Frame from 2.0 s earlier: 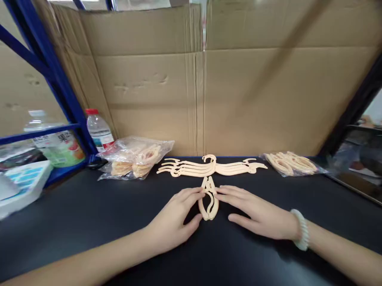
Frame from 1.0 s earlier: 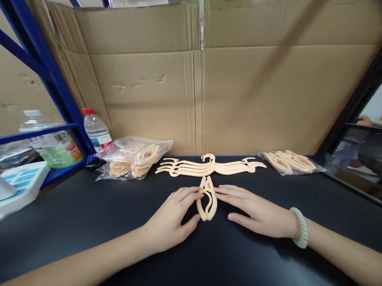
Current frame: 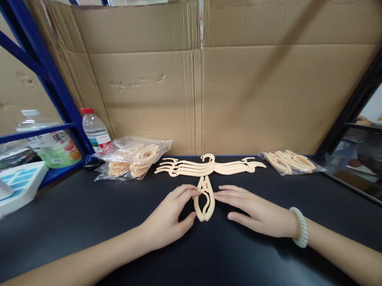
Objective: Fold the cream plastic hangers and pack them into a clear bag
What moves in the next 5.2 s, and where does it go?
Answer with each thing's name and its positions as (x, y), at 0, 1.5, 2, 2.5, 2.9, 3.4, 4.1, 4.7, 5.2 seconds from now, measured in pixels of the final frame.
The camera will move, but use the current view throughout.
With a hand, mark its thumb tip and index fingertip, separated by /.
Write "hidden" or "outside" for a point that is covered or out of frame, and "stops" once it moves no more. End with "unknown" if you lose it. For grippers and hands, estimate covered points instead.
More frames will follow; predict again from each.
cream plastic folding hanger: (212, 170) (212, 170) (213, 171) (215, 167) (227, 151) (211, 167) (212, 167) (208, 164) (212, 180)
left hand: (191, 213)/(205, 195) (187, 202)/(198, 196) (185, 199)/(194, 194) (184, 197)/(191, 190) (184, 191)/(182, 175) (188, 191)/(189, 175) (189, 186)/(190, 184) (188, 185)/(189, 185) (186, 182)/(181, 180)
right hand: (229, 217)/(212, 198) (241, 184)/(230, 170) (244, 178)/(237, 173) (243, 175)/(244, 179) (251, 167)/(245, 162) (245, 183)/(234, 180) (254, 170)/(246, 169) (242, 177)/(240, 168) (246, 172)/(240, 163)

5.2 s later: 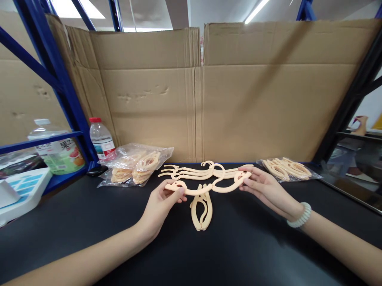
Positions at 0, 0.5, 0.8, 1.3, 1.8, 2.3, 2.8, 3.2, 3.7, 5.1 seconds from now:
cream plastic folding hanger: (202, 210) (202, 210) (202, 210) (202, 210) (202, 210) (202, 210) (202, 205) (201, 203) (198, 200) (197, 202)
cream plastic folding hanger: (212, 187) (209, 211) (208, 212) (212, 208) (212, 203) (211, 210) (225, 203) (221, 204) (218, 201) (217, 201)
left hand: (188, 188)/(183, 187) (199, 197)/(196, 193) (200, 200)/(192, 190) (205, 214)/(207, 202) (203, 207)/(204, 194) (206, 217)/(211, 196) (202, 235)/(217, 228) (202, 228)/(215, 226) (200, 223)/(213, 221) unknown
right hand: (244, 179)/(239, 170) (226, 205)/(224, 204) (226, 220)/(211, 213) (229, 230)/(210, 204) (231, 227)/(218, 207) (232, 230)/(214, 215) (232, 211)/(222, 202) (230, 222)/(219, 203) (231, 218)/(217, 203) (228, 217)/(218, 207)

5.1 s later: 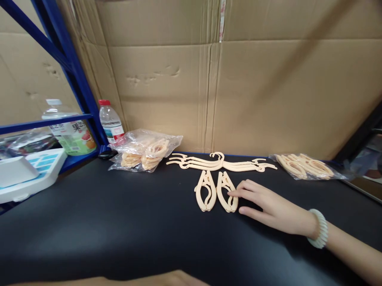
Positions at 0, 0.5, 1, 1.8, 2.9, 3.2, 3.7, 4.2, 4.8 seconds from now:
cream plastic folding hanger: (221, 164) (221, 164) (221, 164) (221, 164) (235, 151) (232, 153) (223, 162) (223, 164) (224, 171)
right hand: (241, 209)/(228, 198) (240, 209)/(228, 198) (241, 210)/(228, 196) (254, 179)/(246, 168) (258, 170)/(259, 172) (258, 173)/(257, 172) (255, 180)/(248, 177) (258, 174)/(261, 175) (274, 172)/(261, 171)

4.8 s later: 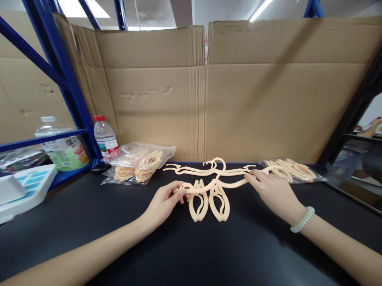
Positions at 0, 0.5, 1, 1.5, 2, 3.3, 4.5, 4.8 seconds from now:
cream plastic folding hanger: (215, 180) (215, 179) (211, 170) (217, 191) (210, 208) (217, 200) (237, 189) (233, 197)
left hand: (188, 189)/(192, 190) (188, 187)/(190, 190) (187, 185)/(189, 186) (191, 189)/(188, 192) (201, 195)/(196, 198) (204, 218)/(212, 203) (208, 240)/(225, 209) (213, 261)/(226, 216)
right hand: (260, 179)/(249, 178) (252, 179)/(242, 175) (246, 179)/(242, 165) (248, 174)/(242, 170) (231, 200)/(229, 195) (228, 222)/(215, 204) (237, 187)/(231, 187) (233, 203)/(228, 197)

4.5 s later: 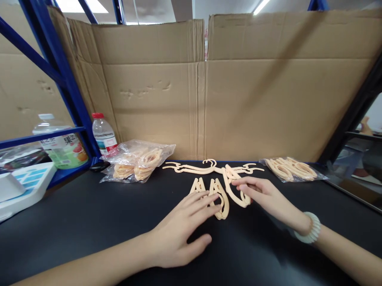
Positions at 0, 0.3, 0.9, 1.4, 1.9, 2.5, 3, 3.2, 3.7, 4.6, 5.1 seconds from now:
cream plastic folding hanger: (197, 193) (193, 194) (190, 191) (187, 191) stops
cream plastic folding hanger: (219, 199) (213, 196) (209, 193) stops
cream plastic folding hanger: (236, 188) (232, 196) (229, 195) stops
cream plastic folding hanger: (213, 169) (213, 169) (213, 169) (213, 169) (213, 169) (213, 169) (213, 169) (213, 169) (214, 169) (214, 163) (232, 141)
left hand: (206, 239)/(224, 208) (211, 259)/(225, 215) (205, 249)/(218, 209) (204, 248)/(216, 210) (203, 247)/(216, 210) (199, 234)/(211, 205) (194, 201)/(200, 190) (194, 199)/(200, 190) (193, 199)/(200, 193) (192, 196)/(198, 194) (183, 179)/(184, 173)
right hand: (237, 186)/(230, 185) (233, 201)/(228, 195) (233, 213)/(224, 194) (234, 213)/(224, 196) (234, 213)/(225, 196) (232, 212)/(225, 196) (240, 177)/(236, 166) (240, 177)/(235, 171) (239, 176)/(236, 176) (240, 172)/(237, 175) (256, 162)/(253, 164)

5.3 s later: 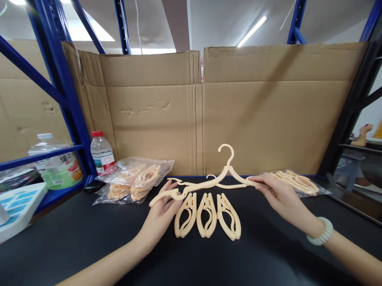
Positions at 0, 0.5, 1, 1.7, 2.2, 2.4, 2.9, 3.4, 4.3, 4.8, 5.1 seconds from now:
cream plastic folding hanger: (227, 169) (223, 175) (208, 193) (210, 195) (206, 192) (205, 193) (210, 204) (212, 242) (212, 236) (214, 242) (212, 238)
left hand: (180, 196)/(176, 182) (173, 195)/(171, 182) (188, 211)/(193, 204) (189, 210)/(190, 204) (188, 208)/(189, 204) (187, 208)/(188, 204) (186, 207)/(182, 200) (201, 221)/(190, 227) (204, 231)/(201, 225) (206, 234)/(206, 225) (206, 230)/(204, 221)
right hand: (257, 184)/(249, 182) (255, 190)/(246, 187) (246, 208)/(233, 202) (249, 200)/(251, 200) (252, 203)/(243, 197) (249, 205)/(238, 195) (247, 200)/(237, 191) (238, 214)/(240, 209) (229, 251)/(212, 218) (231, 278)/(211, 232) (231, 278)/(213, 227)

